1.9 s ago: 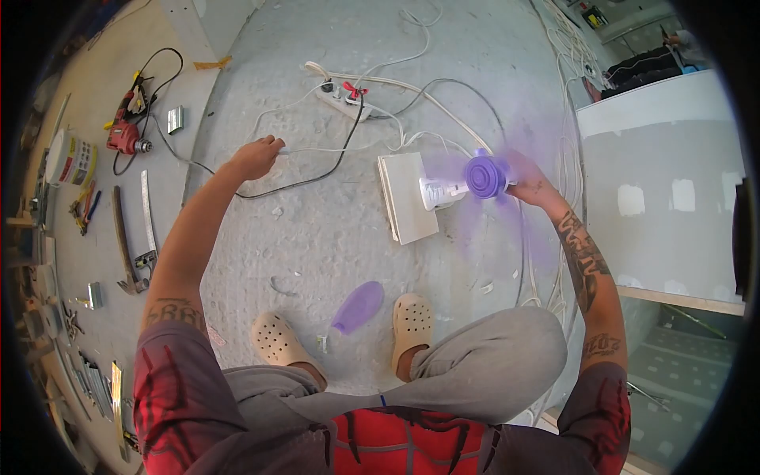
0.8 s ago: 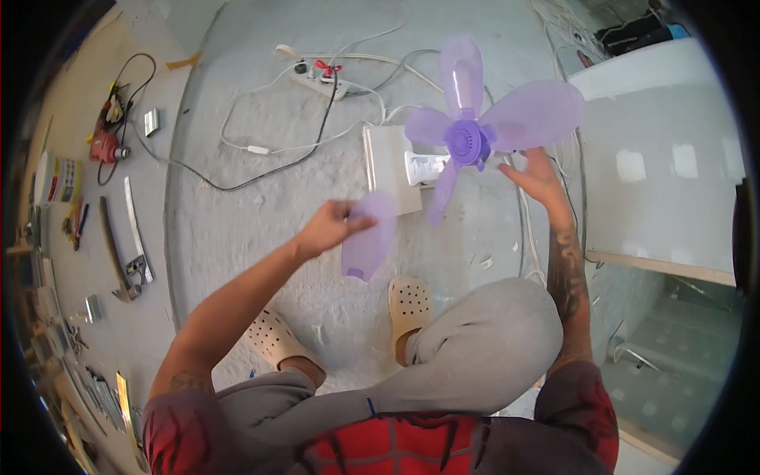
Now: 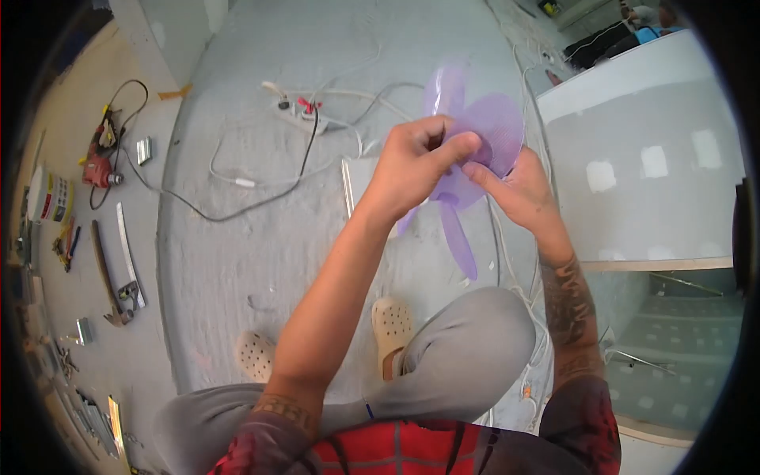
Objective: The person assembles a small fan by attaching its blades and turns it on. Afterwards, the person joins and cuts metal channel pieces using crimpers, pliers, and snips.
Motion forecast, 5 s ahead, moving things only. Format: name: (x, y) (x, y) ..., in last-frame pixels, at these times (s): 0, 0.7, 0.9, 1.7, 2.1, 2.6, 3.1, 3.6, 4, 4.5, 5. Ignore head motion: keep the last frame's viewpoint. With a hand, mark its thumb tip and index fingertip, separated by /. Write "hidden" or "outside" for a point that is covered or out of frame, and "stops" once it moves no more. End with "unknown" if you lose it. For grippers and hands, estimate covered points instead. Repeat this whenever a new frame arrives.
translucent purple fan blade: (481, 145) (524, 144) (512, 141) (491, 139) (491, 142) (483, 140) (476, 142) (496, 150) (493, 148) (504, 154) (500, 154)
small purple fan with white base: (442, 178) (426, 172) (427, 176) (428, 176) (430, 176) (431, 176) (429, 176) (421, 179) (420, 181) stops
left hand: (473, 143)/(470, 141) (451, 179)/(423, 142) (451, 178)/(427, 146) (450, 176)/(426, 148) (449, 175)/(423, 150) (448, 176)/(430, 149) (449, 174)/(431, 150) (369, 150)/(354, 140) (366, 217)/(345, 202) (367, 224)/(346, 206) (345, 199)/(328, 188)
right hand: (475, 168)/(474, 147) (526, 138)/(514, 105) (524, 143)/(506, 105) (518, 145)/(490, 92) (519, 148)/(493, 92) (502, 152)/(467, 104) (489, 161)/(460, 113) (495, 199)/(502, 151) (450, 184)/(451, 157) (459, 187)/(458, 162) (456, 187)/(455, 158)

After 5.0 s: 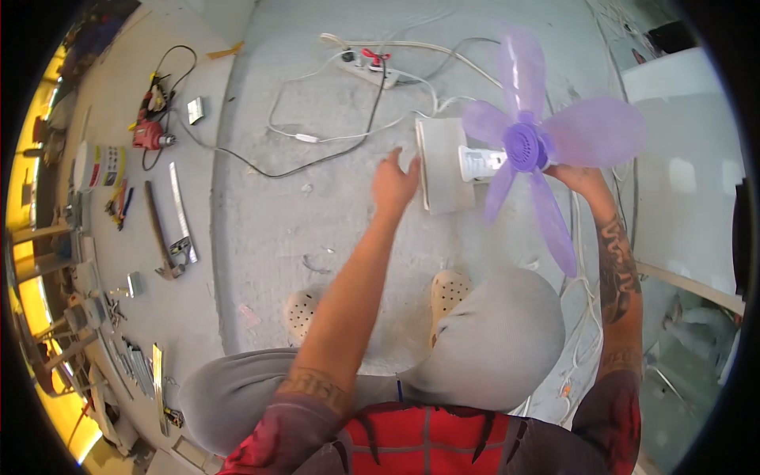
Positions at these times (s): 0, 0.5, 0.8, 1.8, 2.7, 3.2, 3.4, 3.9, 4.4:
white cord with inline switch: (306, 138) (306, 142) (315, 114) (318, 110) (315, 113) (316, 137) stops
left hand: (415, 160)/(397, 147) (302, 142)/(306, 133) (309, 119)/(316, 107) (312, 115)/(320, 105) (308, 120)/(316, 101) (299, 106)/(302, 87) (351, 136)/(353, 125) (432, 188)/(409, 162) (435, 192)/(415, 168)
right hand: (540, 162)/(541, 128) (665, 236)/(684, 211) (413, 417)/(380, 398) (336, 340)/(318, 296) (334, 343)/(309, 291) (341, 364)/(317, 313) (345, 368)/(321, 323) (591, 180)/(587, 133) (553, 162)/(547, 130)

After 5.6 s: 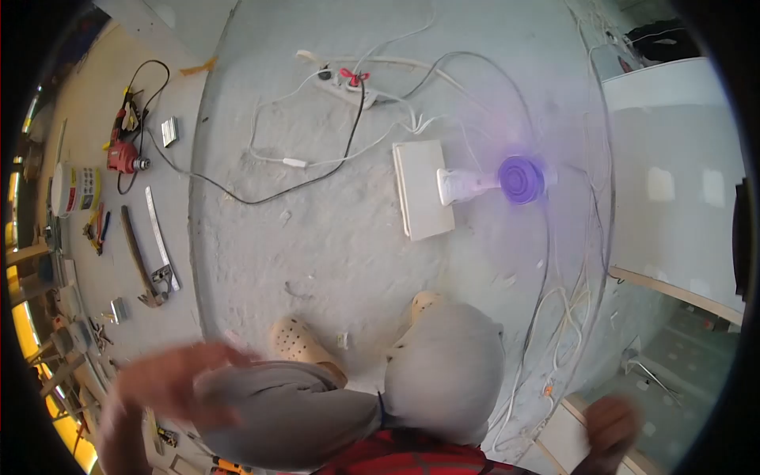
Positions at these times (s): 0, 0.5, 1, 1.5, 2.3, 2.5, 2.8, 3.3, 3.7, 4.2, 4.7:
left hand: (234, 405)/(248, 355) outside outside unknown
right hand: (613, 427)/(606, 426) outside outside unknown

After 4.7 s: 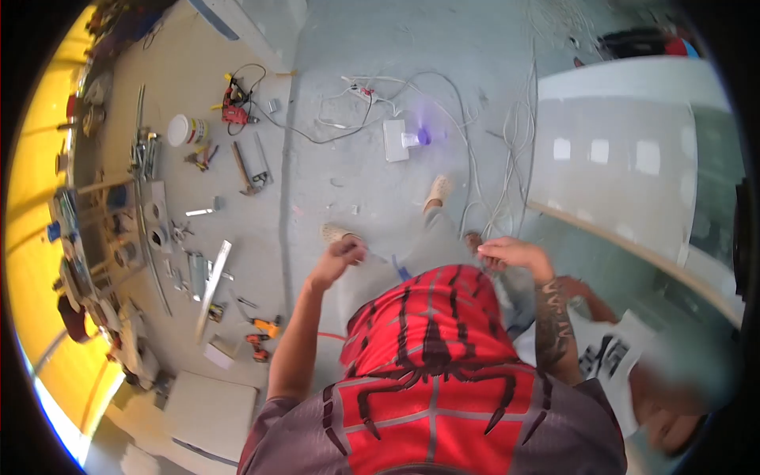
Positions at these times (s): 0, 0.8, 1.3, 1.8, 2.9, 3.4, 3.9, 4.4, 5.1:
small purple fan with white base: (414, 139) (414, 139) (422, 139) (413, 141) (390, 146) stops
left hand: (359, 245)/(362, 250) (377, 160)/(374, 161) (393, 157)/(386, 156) (388, 159)/(384, 159) (368, 170)/(363, 168) (322, 231)/(318, 232) (316, 289)/(318, 289) (344, 298)/(343, 298) (313, 327)/(302, 324)
right hand: (477, 244)/(478, 256) (463, 139)/(459, 129) (444, 142)/(437, 130) (437, 142)/(430, 132) (417, 147)/(409, 136) (427, 149)/(424, 132) (467, 296)/(470, 289) (464, 278)/(463, 277) (477, 242)/(472, 238)

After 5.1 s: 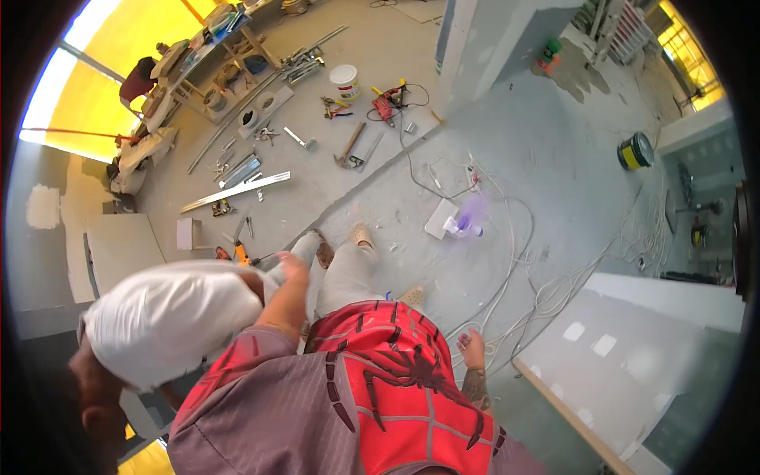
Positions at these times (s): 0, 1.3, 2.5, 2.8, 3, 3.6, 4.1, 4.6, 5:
left hand: (297, 270)/(291, 261) (284, 199)/(285, 203) (287, 67)/(296, 71) (283, 50)/(291, 52) (274, 87)/(281, 87) (293, 110)/(297, 113) (288, 97)/(291, 104) (293, 104)/(293, 112) (292, 97)/(291, 105)
right hand: (472, 328)/(468, 325) (423, 108)/(426, 113) (268, 45)/(268, 46) (266, 38)/(267, 39) (263, 41)/(267, 42) (264, 100)/(260, 110) (287, 96)/(282, 104) (304, 99)/(301, 108) (299, 116)/(297, 120)

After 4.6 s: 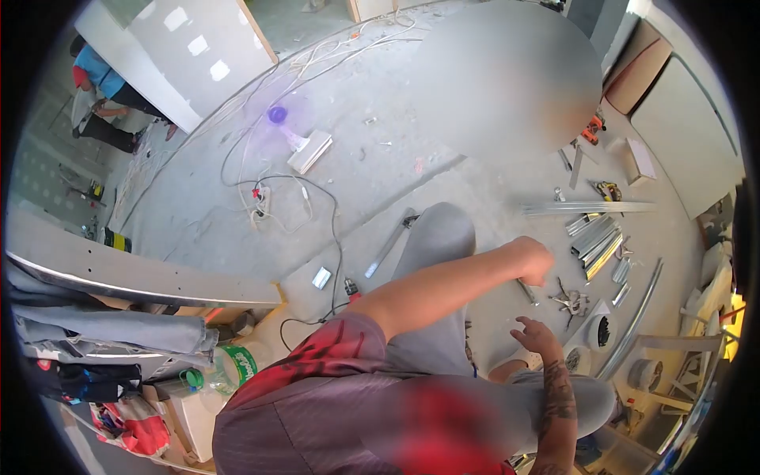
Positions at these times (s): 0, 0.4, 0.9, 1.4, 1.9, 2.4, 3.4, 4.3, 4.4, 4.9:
black riveter with yellow grips: hidden hidden hidden hidden hidden (336, 346) (318, 343) (267, 254) (264, 217) (484, 225)
left hand: (536, 283)/(533, 268) (541, 289)/(540, 270) (503, 334)/(509, 315) (495, 318)/(501, 299) (455, 179)/(458, 169) (344, 341)/(331, 340) (310, 342)/(307, 330) (274, 257)/(276, 263) (268, 231)/(270, 228) (519, 239)/(514, 227)
right hand: (511, 331)/(517, 317) (520, 314)/(523, 313) (521, 280)/(529, 273) (521, 277)/(522, 270) (468, 323)/(472, 325) (499, 328)/(498, 325) (489, 327)/(488, 323) (535, 318)/(534, 318) (562, 324)/(562, 323) (602, 352)/(601, 354)

